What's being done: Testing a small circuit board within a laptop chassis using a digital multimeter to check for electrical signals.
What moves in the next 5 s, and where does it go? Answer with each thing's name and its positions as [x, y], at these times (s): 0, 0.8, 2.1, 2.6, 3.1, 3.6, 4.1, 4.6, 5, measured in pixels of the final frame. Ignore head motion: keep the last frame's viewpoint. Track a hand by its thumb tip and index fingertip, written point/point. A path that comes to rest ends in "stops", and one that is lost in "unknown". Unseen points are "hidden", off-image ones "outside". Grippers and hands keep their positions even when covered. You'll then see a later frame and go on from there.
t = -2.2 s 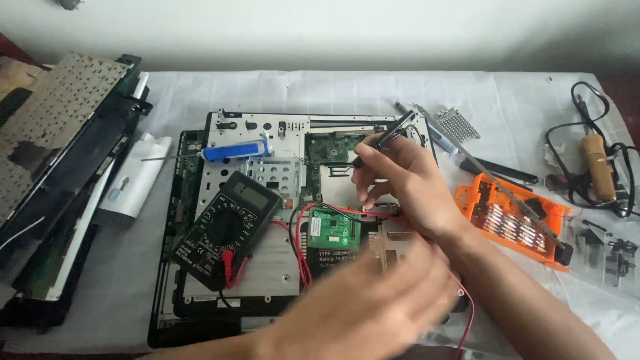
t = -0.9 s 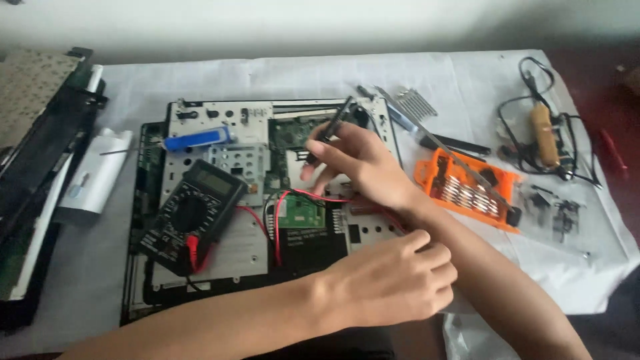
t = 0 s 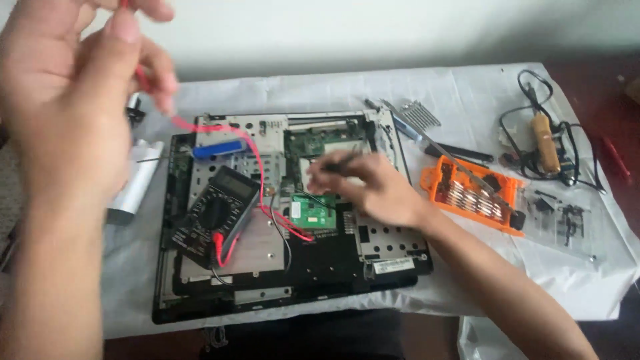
black multimeter probe: [338, 164] [352, 207] [353, 196] [350, 215] [347, 181] [349, 176] [348, 183] [344, 180] [346, 164]
red multimeter probe: [130, 30] [256, 192] [292, 211] [290, 220] [293, 218] [296, 216] [295, 215] [315, 232] [309, 248]
left hand: [132, 12]/outside [253, 199]/[276, 187] [283, 225]/[297, 204] [295, 225]/[303, 215] [338, 266]/[355, 256] [300, 232]/[297, 211] [289, 227]/[296, 210] [346, 245]/[357, 225] [337, 253]/[362, 240]
right hand: [320, 177]/[310, 190] [325, 240]/[330, 243] [316, 211]/[319, 206] [321, 229]/[317, 219] [307, 195]/[316, 189] [313, 191]/[322, 191] [317, 199]/[318, 197] [319, 200]/[320, 205] [327, 176]/[314, 178]

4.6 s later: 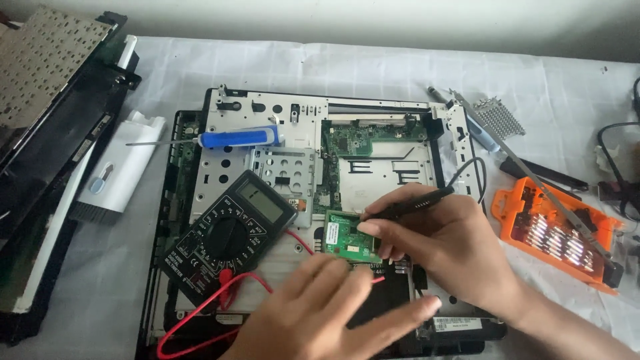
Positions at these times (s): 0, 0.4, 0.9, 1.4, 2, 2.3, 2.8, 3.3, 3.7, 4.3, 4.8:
black multimeter probe: [408, 205] [426, 192] [402, 205] [417, 200] [411, 205] [409, 209] [411, 235] [418, 241] [417, 252] [413, 260] [417, 259]
red multimeter probe: [368, 283] [350, 296] [328, 250] [326, 222] [330, 243] [328, 242] [328, 240] [330, 243] [332, 248] [341, 250] [346, 253]
left hand: [408, 306]/[442, 295] [391, 311]/[427, 297] [326, 269]/[331, 252] [303, 256]/[342, 209] [331, 250]/[346, 232] [330, 253]/[332, 239] [330, 249]/[328, 243] [332, 251]/[331, 246] [334, 250]/[339, 242] [347, 249]/[347, 240] [349, 254]/[352, 240]
right hand: [370, 229]/[367, 233] [395, 206]/[371, 202] [375, 218]/[365, 214] [381, 223]/[379, 212] [380, 225]/[374, 216] [378, 226]/[372, 222] [380, 243]/[377, 231] [385, 250]/[377, 239] [388, 257]/[383, 245] [388, 262]/[374, 246] [387, 258]/[377, 245]

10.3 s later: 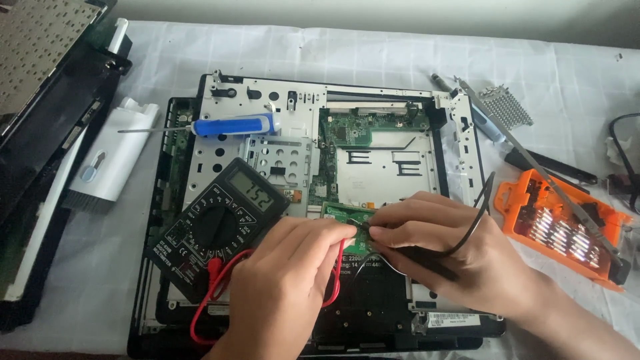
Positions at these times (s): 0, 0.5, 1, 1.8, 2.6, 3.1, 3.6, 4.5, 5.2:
black multimeter probe: [414, 255] [414, 255] [414, 255] [414, 255] [421, 236] [428, 233] [422, 232] [421, 242] [419, 236]
red multimeter probe: [342, 241] [342, 241] [343, 241] [343, 241] [360, 265] [363, 259] [333, 238] [331, 238] [334, 230]
left hand: [345, 239]/[346, 230] [343, 239]/[346, 230] [343, 240]/[347, 231] [343, 240]/[347, 231] [384, 288]/[378, 276] [367, 261]/[374, 263] [335, 241]/[338, 224] [332, 236]/[335, 227] [336, 232]/[338, 218]
right hand: [379, 255]/[375, 241] [379, 253]/[377, 242] [379, 255]/[375, 242] [380, 255]/[376, 241] [391, 245]/[392, 229] [392, 241]/[391, 229] [384, 238]/[386, 225] [385, 245]/[379, 233] [387, 245]/[386, 231]

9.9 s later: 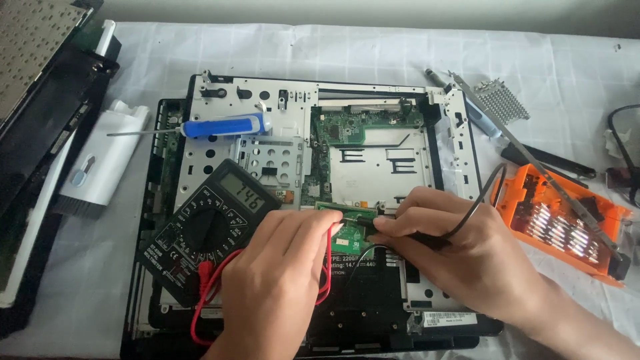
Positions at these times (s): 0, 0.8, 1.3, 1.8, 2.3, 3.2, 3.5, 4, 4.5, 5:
right hand: [386, 241]/[375, 230] [382, 251]/[379, 233] [380, 250]/[384, 244] [384, 249]/[381, 238] [382, 249]/[384, 247] [381, 248]/[386, 246] [381, 249]/[388, 250] [382, 248]/[386, 246] [380, 247]/[391, 250] [381, 249]/[384, 242]

